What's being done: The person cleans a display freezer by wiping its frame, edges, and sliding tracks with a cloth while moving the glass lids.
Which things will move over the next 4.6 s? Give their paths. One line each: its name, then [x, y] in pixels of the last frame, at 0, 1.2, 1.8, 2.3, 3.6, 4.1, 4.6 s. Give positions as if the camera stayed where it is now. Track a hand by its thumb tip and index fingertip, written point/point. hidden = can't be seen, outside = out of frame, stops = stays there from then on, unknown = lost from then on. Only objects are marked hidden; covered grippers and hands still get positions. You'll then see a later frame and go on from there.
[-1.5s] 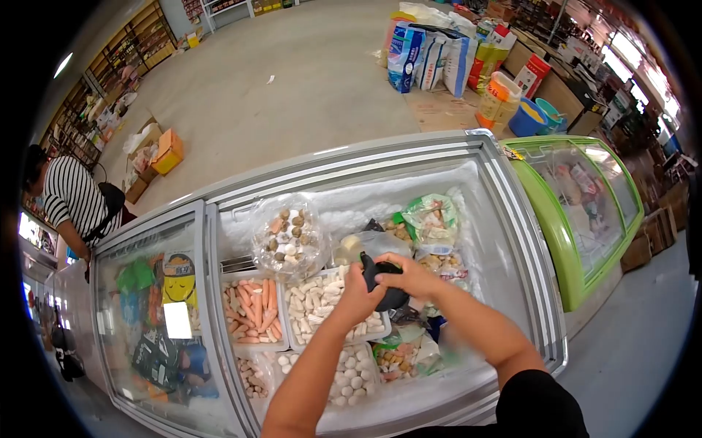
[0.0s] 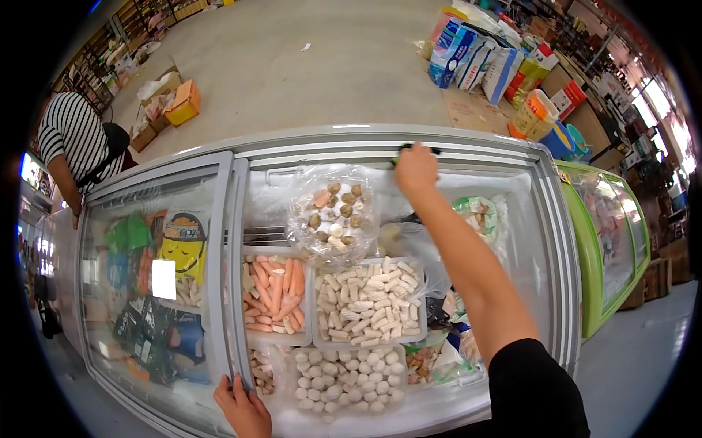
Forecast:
dark grey and green cloth: [410, 153] [257, 167] [274, 170] [274, 169] [309, 288] [316, 226] [253, 170]
right hand: [404, 161]/[406, 162] [262, 175]/[257, 164] [267, 159]/[261, 158] [259, 164]/[272, 160] [290, 296]/[295, 286] [302, 225]/[298, 214] [260, 180]/[252, 167]

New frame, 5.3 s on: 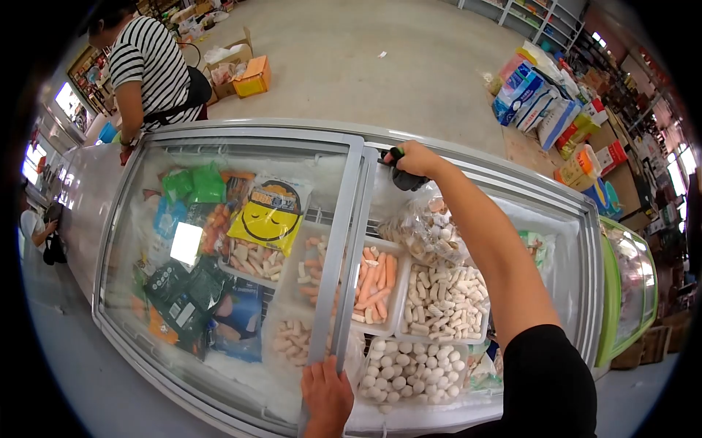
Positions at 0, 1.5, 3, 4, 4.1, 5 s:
dark grey and green cloth: [403, 172] [453, 178] [608, 234] [588, 230] [598, 236] [599, 337]
sliding glass freezer lid with grey frame: [235, 258] [228, 263] [426, 280] [464, 285] [464, 286] [446, 294]
left hand: [343, 376]/[333, 360] [345, 378]/[333, 361] [545, 365]/[544, 358] [569, 363]/[570, 352] [569, 361]/[567, 356] [604, 330]/[599, 320]
right hand: [401, 170]/[388, 167] [458, 168]/[459, 167] [611, 227]/[612, 223] [587, 225]/[585, 222] [597, 229]/[595, 220] [605, 330]/[601, 330]

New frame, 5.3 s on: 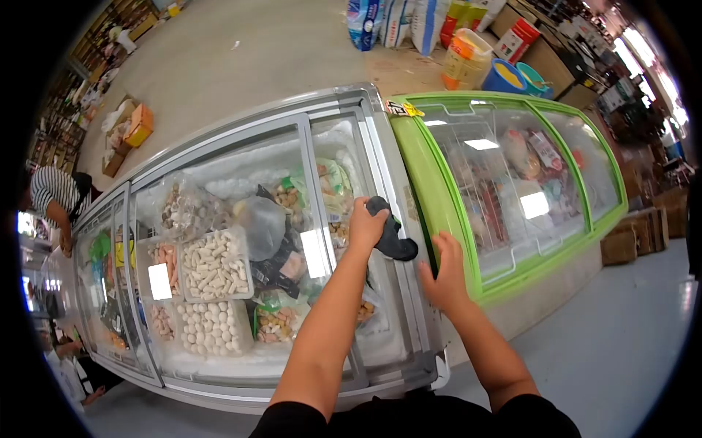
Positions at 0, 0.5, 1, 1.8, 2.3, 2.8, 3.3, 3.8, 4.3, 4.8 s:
dark grey and green cloth: [389, 233] [365, 135] [357, 138] [362, 131] [361, 142] [362, 139] [362, 140] [365, 172] [398, 297] [381, 197]
left hand: [382, 209]/[368, 199] [359, 117]/[348, 109] [351, 115]/[342, 114] [360, 99]/[358, 97] [355, 112]/[355, 107] [355, 106]/[357, 105] [355, 106]/[356, 105] [365, 143]/[366, 141] [382, 261]/[391, 256] [359, 332]/[349, 310]
right hand: [422, 266]/[437, 237] [427, 273]/[427, 253] [433, 272]/[428, 264] [424, 276]/[419, 269] [427, 274]/[419, 269] [425, 277]/[419, 269] [426, 274]/[418, 270] [422, 275]/[417, 269] [393, 286]/[394, 251] [368, 185]/[369, 171]

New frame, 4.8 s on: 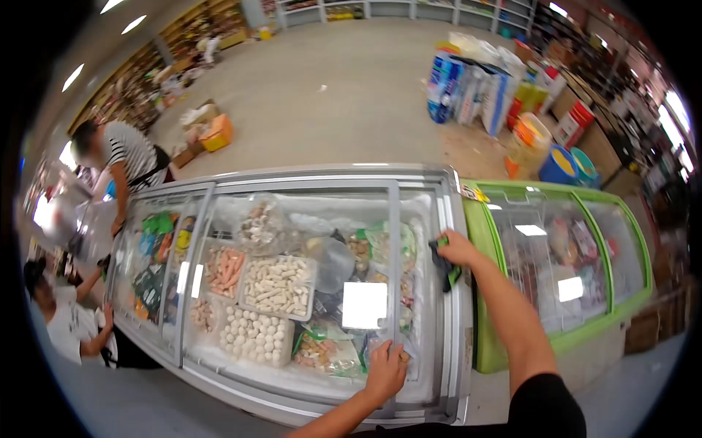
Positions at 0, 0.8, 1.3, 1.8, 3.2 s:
dark grey and green cloth: [445, 263] [432, 210] [445, 293] hidden [421, 424]
sliding glass freezer lid with grey frame: [287, 285] [288, 288] [274, 290] [273, 299] [251, 341]
left hand: [404, 365]/[401, 346] [399, 372]/[403, 363] [401, 368]/[403, 363] [395, 392]/[399, 385] [396, 437]/[404, 422]
right hand: [439, 251]/[440, 240] [429, 184]/[435, 185] [440, 282]/[444, 271] [438, 426]/[444, 416] [418, 413]/[412, 410]

